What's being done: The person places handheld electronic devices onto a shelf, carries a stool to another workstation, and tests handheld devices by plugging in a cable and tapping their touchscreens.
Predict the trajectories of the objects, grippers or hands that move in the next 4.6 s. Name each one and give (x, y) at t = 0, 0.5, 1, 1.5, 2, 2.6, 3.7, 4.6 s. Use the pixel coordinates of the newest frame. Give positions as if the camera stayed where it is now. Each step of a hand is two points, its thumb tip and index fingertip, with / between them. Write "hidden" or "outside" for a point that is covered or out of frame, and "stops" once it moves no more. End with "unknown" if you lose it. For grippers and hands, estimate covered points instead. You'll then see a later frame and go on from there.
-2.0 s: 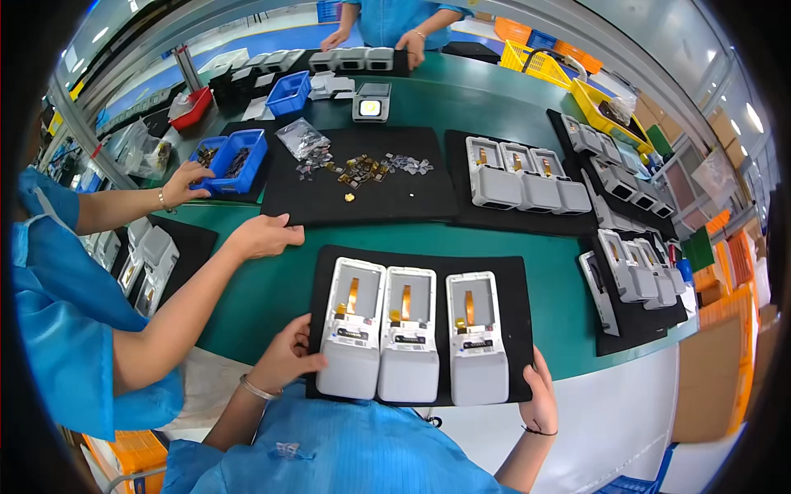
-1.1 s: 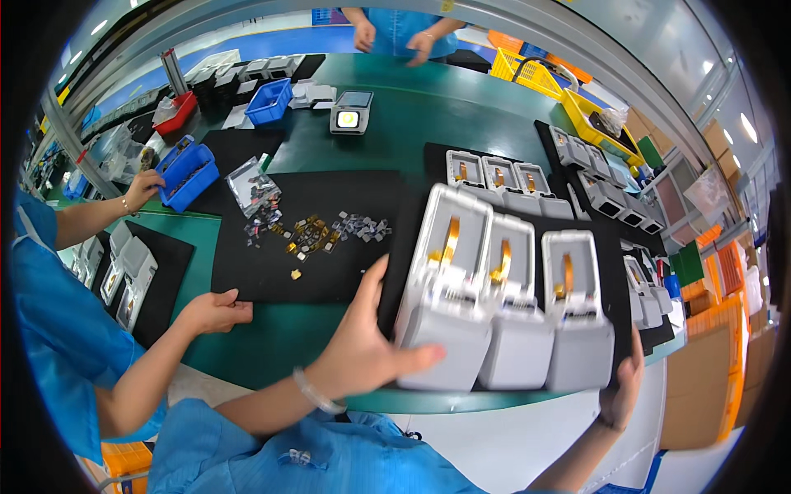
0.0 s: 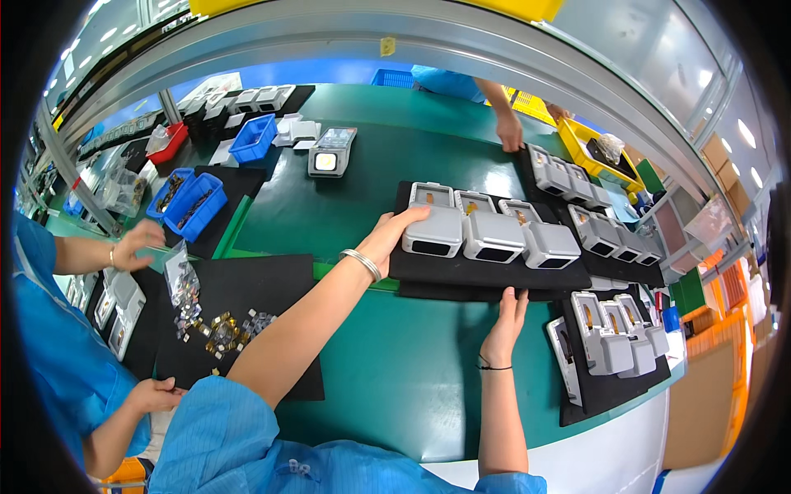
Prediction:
black foam tray with three grey devices: (484, 235) (482, 222) (473, 178) (467, 145) hidden hidden hidden hidden
black foam tray with three grey devices: (476, 290) (476, 274) (480, 218) (479, 187) (512, 180) stops
stacked black foam trays with grey devices: (614, 346) (614, 346) (614, 346) (614, 346) (614, 346) (599, 351) (599, 349) (522, 383)
left hand: (425, 209)/(420, 219) (418, 192)/(428, 199) (413, 141)/(413, 163) (416, 115)/(410, 136) (383, 153)/(368, 154) (563, 341)/(514, 352) (547, 332)/(533, 348) (401, 392)/(415, 389)
right hand: (511, 290)/(524, 289) (497, 269)/(515, 268) (479, 204)/(500, 216) (472, 174)/(497, 186) (546, 289)/(562, 271) (641, 340)/(636, 345) (627, 350)/(622, 355) (573, 372)/(564, 365)

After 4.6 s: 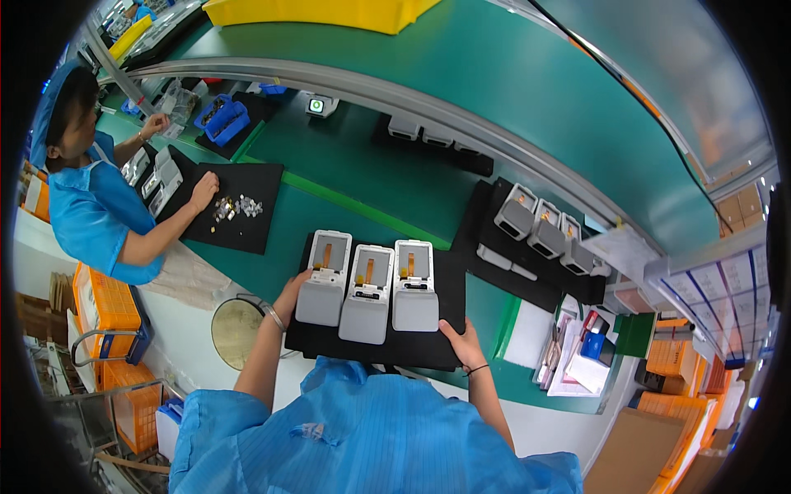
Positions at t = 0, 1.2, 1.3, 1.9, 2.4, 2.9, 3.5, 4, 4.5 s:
stacked black foam trays with grey devices: (374, 296) (396, 209) (395, 208) (398, 172) stops
right hand: (440, 322)/(450, 318) (464, 216)/(470, 221) (463, 216)/(469, 218) (455, 223)/(464, 227) (422, 311)/(430, 304) (420, 316)/(423, 310) (475, 375)/(474, 368) (505, 430)/(509, 423) (469, 483)/(471, 482)

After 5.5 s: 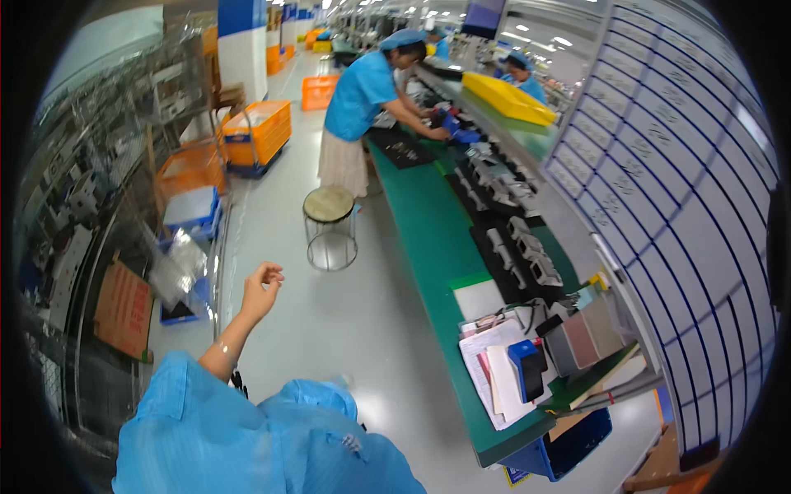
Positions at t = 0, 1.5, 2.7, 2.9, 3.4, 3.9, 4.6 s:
round wooden stool with metal legs: (329, 204) (331, 213) (358, 442) (360, 493) outside outside outside
left hand: (279, 284)/(285, 273) (180, 340)/(178, 346) (321, 337)/(319, 337) (371, 405)/(374, 400) outside outside outside
right hand: (426, 478)/(428, 477) (354, 240)/(352, 247) (357, 453)/(360, 472) outside outside outside outside

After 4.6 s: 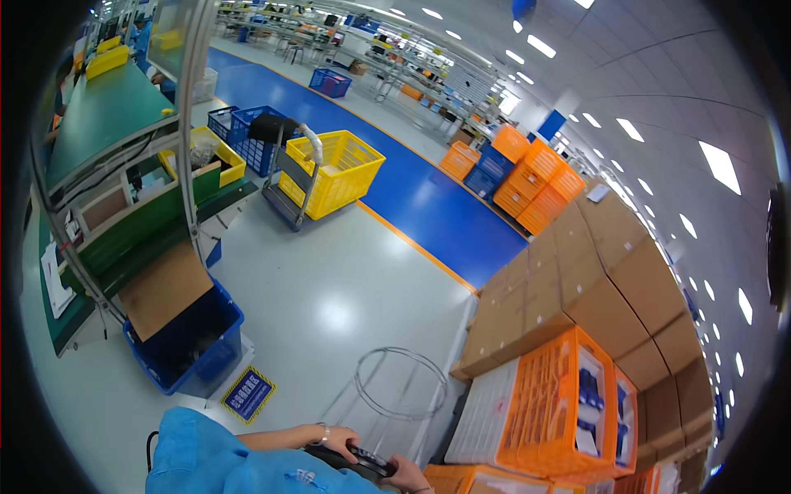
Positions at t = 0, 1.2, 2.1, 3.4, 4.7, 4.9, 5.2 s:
round wooden stool with metal legs: (352, 467) (442, 195) (397, 133) (301, 74) (228, 48) (214, 48) (198, 48)
left hand: (353, 463)/(348, 446) (450, 209)/(444, 208) (404, 141)/(396, 141) (301, 73)/(292, 76) (226, 50)/(220, 55) (214, 49)/(209, 54) (195, 49)/(190, 54)
right hand: (378, 479)/(388, 463) (444, 197)/(443, 197) (413, 134)/(412, 133) (301, 73)/(302, 73) (226, 48)/(223, 50) (215, 48)/(212, 50) (196, 47)/(194, 49)

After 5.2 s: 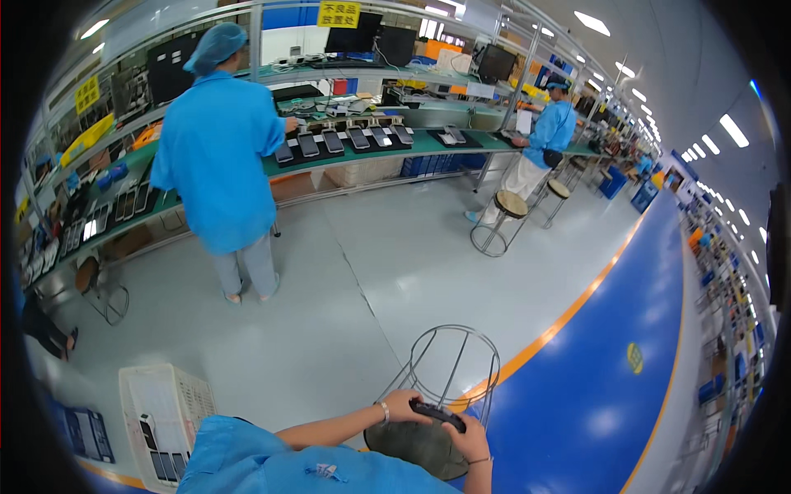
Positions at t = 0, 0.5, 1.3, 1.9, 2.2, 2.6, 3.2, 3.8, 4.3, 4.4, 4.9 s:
round wooden stool with metal legs: (418, 442) (459, 319) (455, 234) (456, 230) (459, 224) (462, 186) (462, 186) hidden hidden hidden hidden
black foam mat with grey cover: hidden (456, 144) (456, 144) (456, 144) (456, 144) (456, 144) (456, 144) (462, 152) (477, 159) stops
left hand: (430, 426)/(420, 409) (463, 299)/(447, 296) (451, 219)/(443, 227) (449, 220)/(441, 227) (451, 211)/(444, 217) (473, 181)/(473, 183) (437, 161)/(426, 155) (446, 149)/(437, 146) (460, 146)/(454, 146) (462, 145)/(455, 145) (496, 136)/(495, 136)
right hand: (443, 426)/(455, 416) (474, 304)/(475, 301) (456, 221)/(455, 227) (454, 219)/(454, 227) (455, 223)/(454, 224) (484, 196)/(487, 199) (495, 162)/(500, 158) (497, 151)/(499, 152) (502, 136)/(501, 136) stops

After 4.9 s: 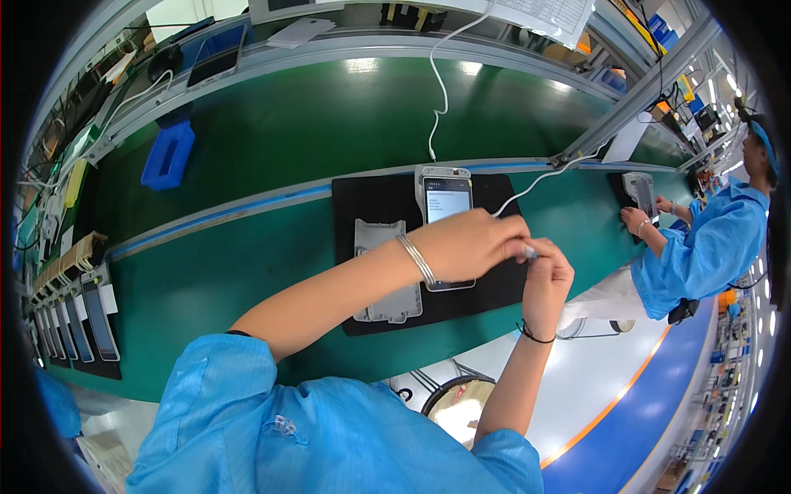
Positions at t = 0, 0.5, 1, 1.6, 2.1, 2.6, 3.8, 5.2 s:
handheld touchscreen terminal: (447, 204) (484, 234) (487, 239) (489, 244) (487, 247) (480, 248) (478, 248) (430, 198)
white cable with yellow-tagged plug: (509, 204) (459, 169) (467, 191) (462, 196) (462, 195) (454, 204) (448, 207) (400, 165)
left hand: (514, 250)/(515, 240) (449, 198)/(446, 197) (464, 210)/(456, 218) (464, 211)/(455, 218) (459, 210)/(452, 216) (456, 219)/(447, 226) (456, 224)/(449, 219) (259, 180)/(259, 165)
right hand: (535, 248)/(529, 235) (488, 237)/(500, 212) (492, 239)/(511, 215) (494, 241)/(511, 219) (493, 242)/(508, 219) (484, 243)/(505, 214) (491, 291)/(508, 240) (466, 453)/(455, 445)

